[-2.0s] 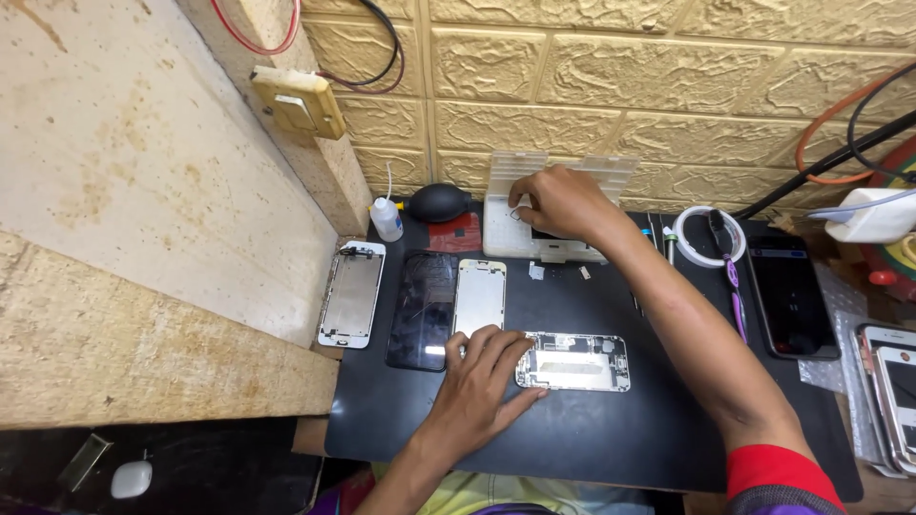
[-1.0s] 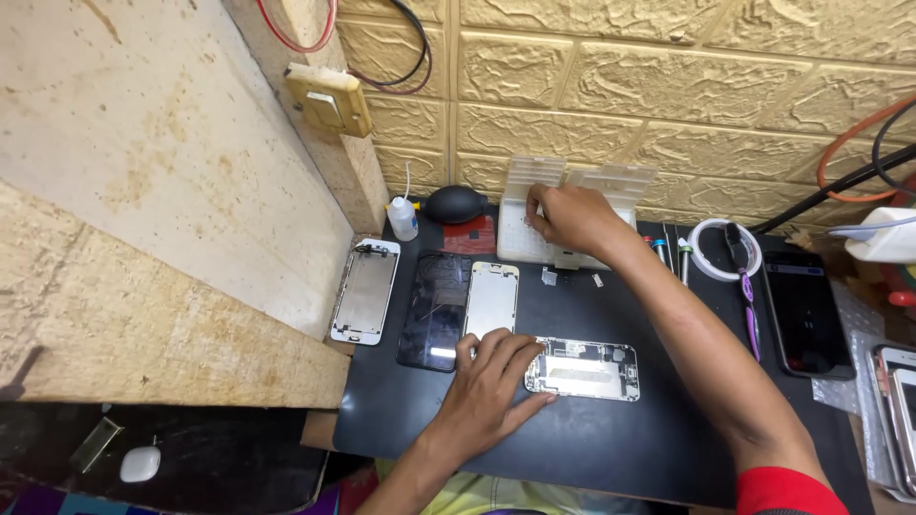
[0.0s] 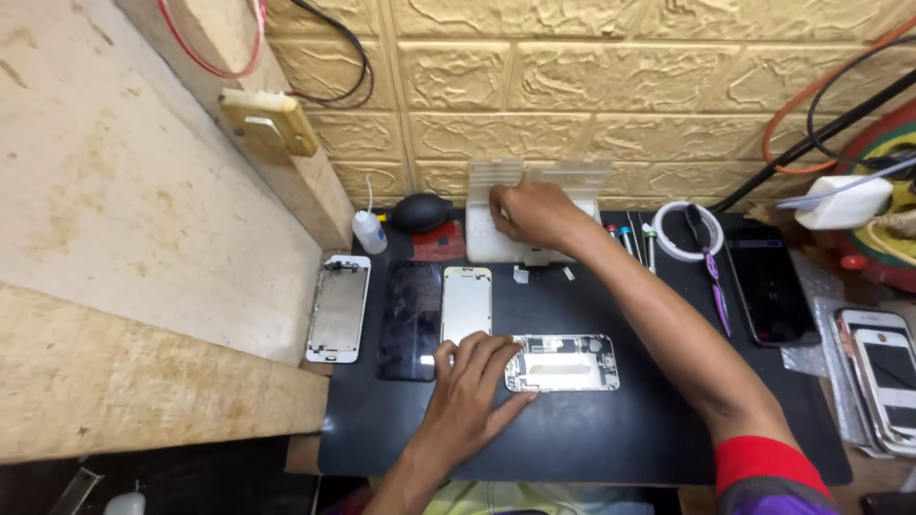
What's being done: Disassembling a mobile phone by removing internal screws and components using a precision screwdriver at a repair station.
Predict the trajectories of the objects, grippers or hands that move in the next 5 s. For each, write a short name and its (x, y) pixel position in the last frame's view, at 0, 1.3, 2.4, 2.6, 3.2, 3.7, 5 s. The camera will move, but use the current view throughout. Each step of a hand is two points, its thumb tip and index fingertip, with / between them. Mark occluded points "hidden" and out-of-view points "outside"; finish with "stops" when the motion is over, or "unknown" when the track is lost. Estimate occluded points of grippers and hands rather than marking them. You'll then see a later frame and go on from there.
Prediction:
metal SIM ejector pin: hidden hidden hidden hidden (491, 224) (531, 237) (566, 328)
left hand: (534, 393)/(519, 350) (535, 400)/(518, 358) (532, 399)/(516, 357) (533, 398)/(516, 357) (532, 399)/(515, 357) (528, 395)/(516, 348) (529, 392)/(534, 341)
right hand: (503, 216)/(502, 214) (504, 219)/(505, 215) (492, 225)/(502, 219) (495, 224)/(501, 219) (498, 222)/(498, 221) (539, 241)/(540, 236) (569, 327)/(566, 319)

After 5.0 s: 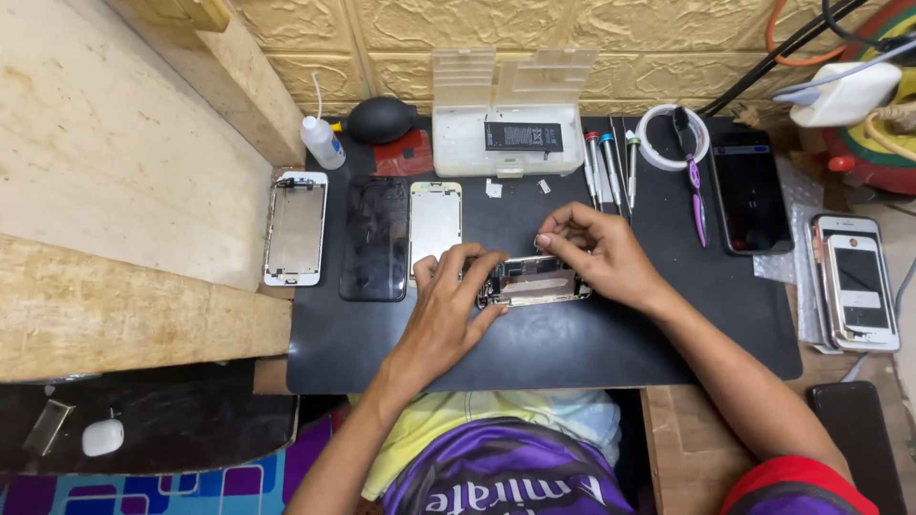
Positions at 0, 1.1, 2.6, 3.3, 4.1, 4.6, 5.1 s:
small SIM card tray: hidden hidden hidden (520, 251) (519, 241) (463, 122) (462, 126)
right hand: (543, 240)/(540, 232) (542, 249)/(540, 243) (495, 153)/(492, 149) (524, 247)/(531, 254) (530, 233)/(536, 238) (474, 115)/(486, 118) (478, 112)/(484, 118)

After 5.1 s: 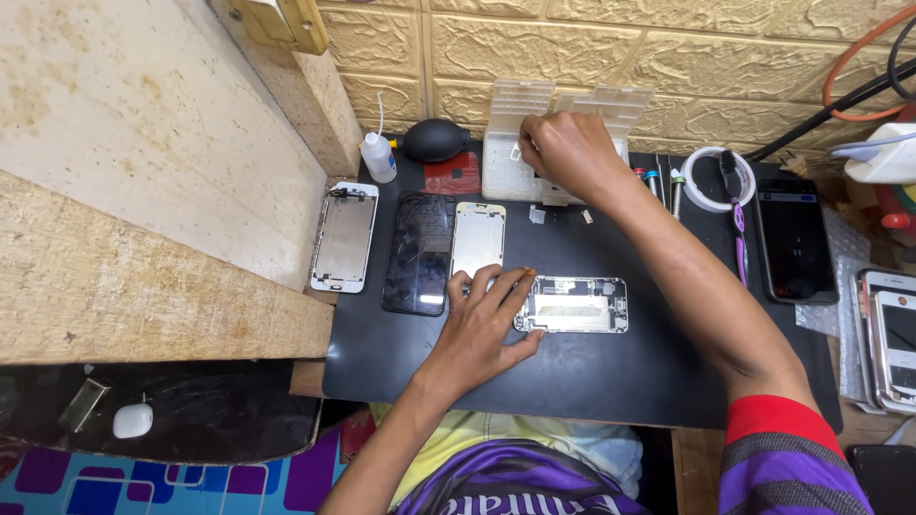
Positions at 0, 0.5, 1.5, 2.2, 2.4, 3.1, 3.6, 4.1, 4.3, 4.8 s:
red-capped precision screwdriver: (638, 176) (638, 176) (638, 176) (638, 176) (646, 196) (656, 235) (652, 255) (614, 282) (610, 284) (602, 292)
right hand: (531, 140)/(536, 146) (596, 257)/(595, 227) (606, 330)/(614, 278) (675, 221)/(682, 217) (638, 216)/(651, 215) (646, 241)/(649, 230) (634, 265)/(678, 222) (612, 286)/(608, 282) stops

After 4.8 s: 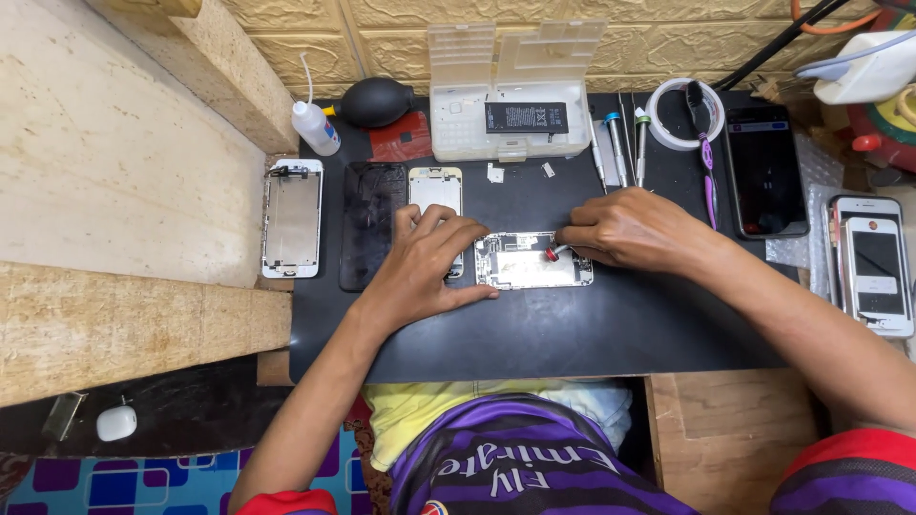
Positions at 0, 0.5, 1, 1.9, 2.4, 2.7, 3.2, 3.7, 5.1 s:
red-capped precision screwdriver: (563, 249) (554, 242) (568, 228) (561, 249) (555, 249) (550, 239) (577, 224) (582, 221) (593, 241)
right hand: (574, 243)/(573, 243) (565, 234)/(558, 241) (573, 232)/(582, 238) (574, 241)/(568, 241) (570, 238)/(559, 241) (564, 232)/(552, 240) (571, 238)/(571, 232) (571, 229)/(564, 225) (569, 290)/(572, 231)

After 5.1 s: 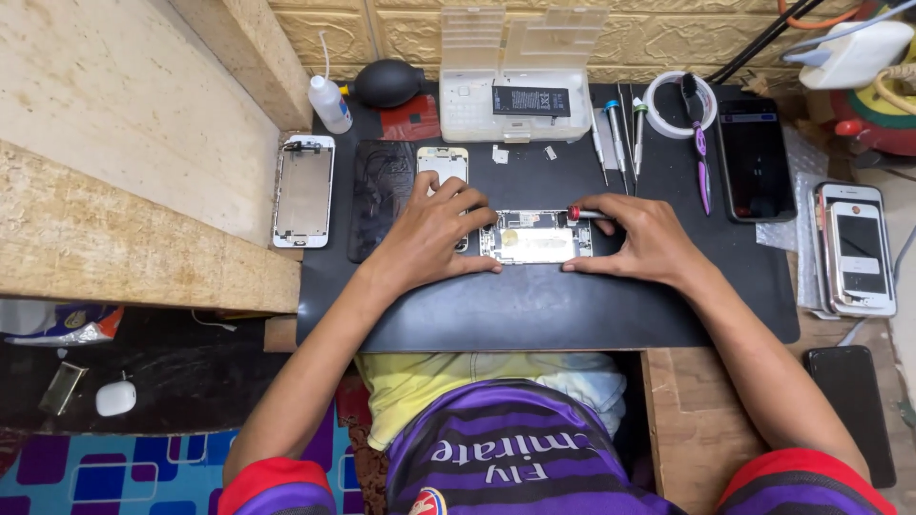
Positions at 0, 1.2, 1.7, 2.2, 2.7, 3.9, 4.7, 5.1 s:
red-capped precision screwdriver: (593, 215) (585, 207) (604, 179) (604, 203) (551, 233) (599, 168) (569, 179) (562, 183)
left hand: (501, 270)/(490, 223) (501, 267)/(493, 221) (500, 268)/(494, 221) (502, 265)/(495, 213) (502, 265)/(494, 211) stops
right hand: (569, 265)/(573, 208) (572, 212)/(567, 207) (597, 184)/(583, 173) (582, 215)/(582, 201) (552, 230)/(538, 222) (584, 184)/(625, 130) (556, 192)/(587, 149) (557, 196)/(581, 152)

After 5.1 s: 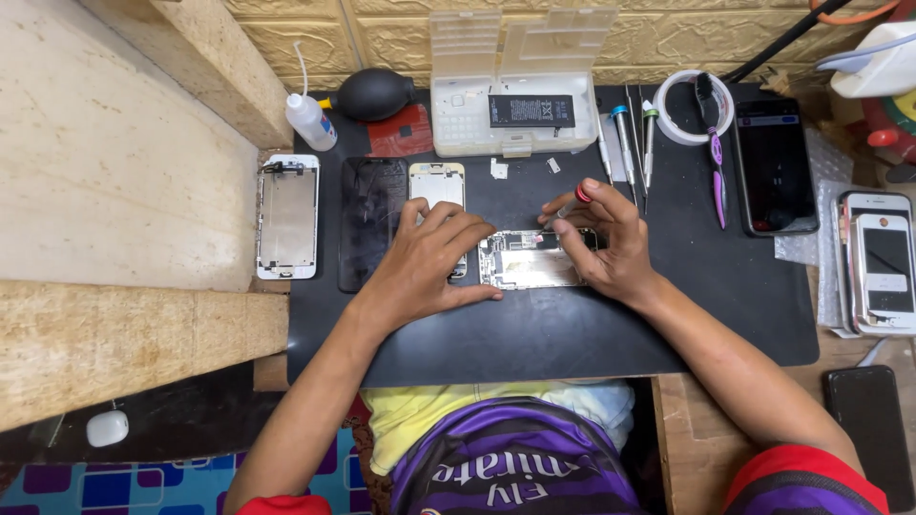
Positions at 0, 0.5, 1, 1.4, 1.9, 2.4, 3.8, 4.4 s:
red-capped precision screwdriver: (567, 207) (567, 212) (564, 209) (559, 211) (561, 207) (568, 207) (602, 166) (566, 194)
right hand: (562, 220)/(588, 176) (555, 223)/(581, 182) (554, 221)/(579, 178) (548, 224)/(571, 182) (550, 222)/(574, 175) (552, 225)/(590, 173) (578, 188)/(586, 162) (549, 195)/(546, 190)

